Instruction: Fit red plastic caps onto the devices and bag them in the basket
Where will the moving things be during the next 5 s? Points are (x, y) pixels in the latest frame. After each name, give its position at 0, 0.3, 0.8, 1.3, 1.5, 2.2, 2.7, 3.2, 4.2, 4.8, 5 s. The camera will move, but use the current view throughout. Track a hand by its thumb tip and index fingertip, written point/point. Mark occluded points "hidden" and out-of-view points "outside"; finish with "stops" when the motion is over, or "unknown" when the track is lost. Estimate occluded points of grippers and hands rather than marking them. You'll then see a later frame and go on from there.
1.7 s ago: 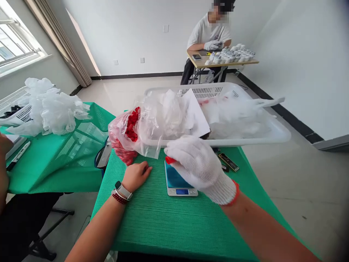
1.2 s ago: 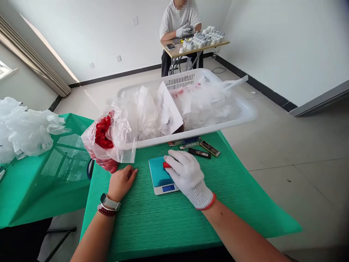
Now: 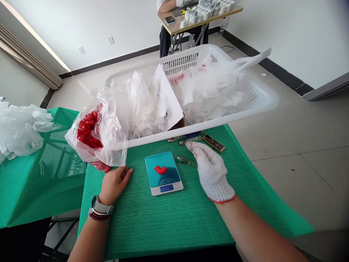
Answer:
red plastic elbow cap: (160, 170) (160, 170) (160, 170) (162, 171) (164, 169) (150, 172) (154, 173) (152, 172) (150, 170) stops
black and gold lighter: (214, 143) (214, 143) (214, 143) (210, 141) (210, 140) (199, 160) (175, 164) (171, 170) (167, 172) stops
left hand: (131, 170)/(126, 176) (131, 170)/(126, 176) (133, 171)/(134, 169) (164, 178)/(161, 168) (165, 173)/(162, 169) (153, 178)/(151, 177) (154, 177)/(156, 173) (151, 175)/(154, 172) (150, 174)/(152, 171) stops
right hand: (196, 149)/(189, 145) (178, 156)/(174, 155) (210, 141)/(207, 138) (207, 144)/(214, 145) (208, 144)/(213, 143) (199, 157)/(192, 149) (175, 160)/(170, 163) (170, 168)/(165, 172) (168, 171)/(162, 174) stops

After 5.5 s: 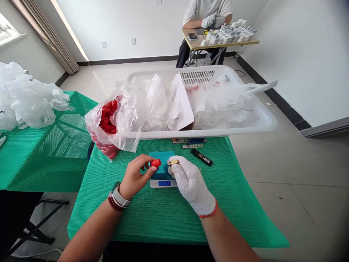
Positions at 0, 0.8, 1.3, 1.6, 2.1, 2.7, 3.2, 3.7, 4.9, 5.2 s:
left hand: (156, 166)/(157, 163) (155, 166)/(157, 163) (157, 167)/(157, 164) (153, 163)/(153, 162) (151, 161)/(150, 156) (152, 163)/(151, 158) stops

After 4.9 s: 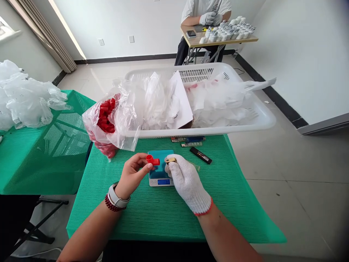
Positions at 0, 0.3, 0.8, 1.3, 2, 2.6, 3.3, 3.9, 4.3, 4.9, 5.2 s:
red plastic elbow cap: (153, 161) (150, 159) (152, 159) (149, 156) (153, 161) (156, 167) (161, 175) (160, 173) (162, 174) (157, 174) (160, 170)
black and gold lighter: (171, 162) (169, 165) (173, 161) (216, 150) (215, 158) stops
left hand: (154, 163)/(151, 159) (152, 161)/(149, 158) (153, 161)/(149, 158) (150, 158)/(147, 155) (153, 163)/(152, 159) (159, 168)/(159, 168) (160, 174)/(159, 180) (160, 171)/(159, 180) (162, 177)/(160, 180) (157, 170)/(157, 183) (160, 172)/(162, 174)
right hand: (171, 161)/(165, 161) (169, 164)/(162, 166) (173, 161)/(166, 160) (213, 150)/(214, 145) (183, 171)/(177, 162) (160, 172)/(161, 174) (166, 187)/(164, 182) (164, 185)/(163, 177) (170, 176)/(163, 174) (160, 187)/(157, 180) (166, 174)/(162, 174)

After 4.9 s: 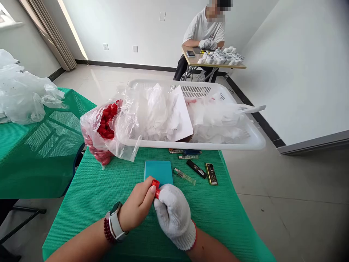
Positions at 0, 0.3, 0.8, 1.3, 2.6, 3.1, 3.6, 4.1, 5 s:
red plastic elbow cap: (156, 188) (159, 183) (156, 190) (155, 189) (151, 191) (151, 195) (151, 200) (150, 195) (150, 180)
left hand: (156, 184)/(154, 197) (159, 185)/(160, 187) (156, 183)/(152, 195) (154, 182)/(153, 196) (157, 189)/(153, 196) (156, 188)/(152, 200) (156, 186)/(148, 202) (155, 180)/(146, 196) (153, 180)/(151, 180)
right hand: (159, 202)/(156, 196) (165, 189)/(161, 188) (169, 185)/(162, 181) (158, 192)/(155, 196) (159, 197)/(153, 198) (159, 201)/(152, 197) (156, 203)/(151, 195) (156, 197)/(150, 193) (160, 188)/(155, 188)

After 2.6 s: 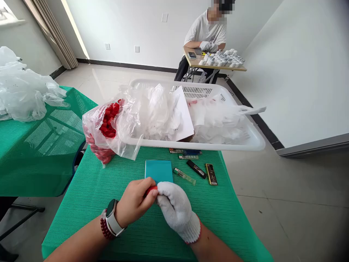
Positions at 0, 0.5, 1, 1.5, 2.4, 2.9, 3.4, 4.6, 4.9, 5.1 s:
red plastic elbow cap: (152, 189) (152, 194) (152, 199) (150, 194) (151, 179) (141, 166) (142, 165) (154, 178) (197, 228) outside
small translucent plastic bag: hidden hidden hidden hidden hidden hidden hidden (180, 104) (182, 151) (183, 195)
left hand: (157, 188)/(154, 195) (157, 187)/(152, 198) (156, 185)/(148, 200) (156, 178)/(147, 195) (154, 179)/(151, 179) (146, 164)/(144, 168) (146, 163)/(145, 167) (154, 178)/(154, 176) (194, 228)/(190, 217) unknown
right hand: (160, 195)/(154, 196) (160, 199)/(153, 195) (157, 201)/(152, 194) (157, 196)/(151, 191) (161, 187)/(156, 187) unknown

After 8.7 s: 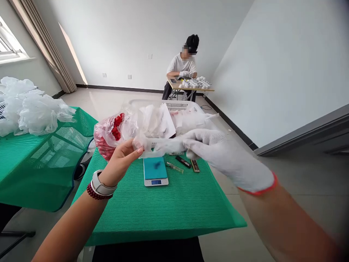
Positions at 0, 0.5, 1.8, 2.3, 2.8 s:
small translucent plastic bag: (161, 147) (155, 145) hidden (181, 98) (181, 98)
left hand: (144, 147)/(148, 144) (161, 147)/(159, 148) (140, 138)/(140, 141) (140, 137)/(140, 141) (139, 134)/(139, 140)
right hand: (183, 144)/(182, 152) (173, 141)/(168, 144) unknown

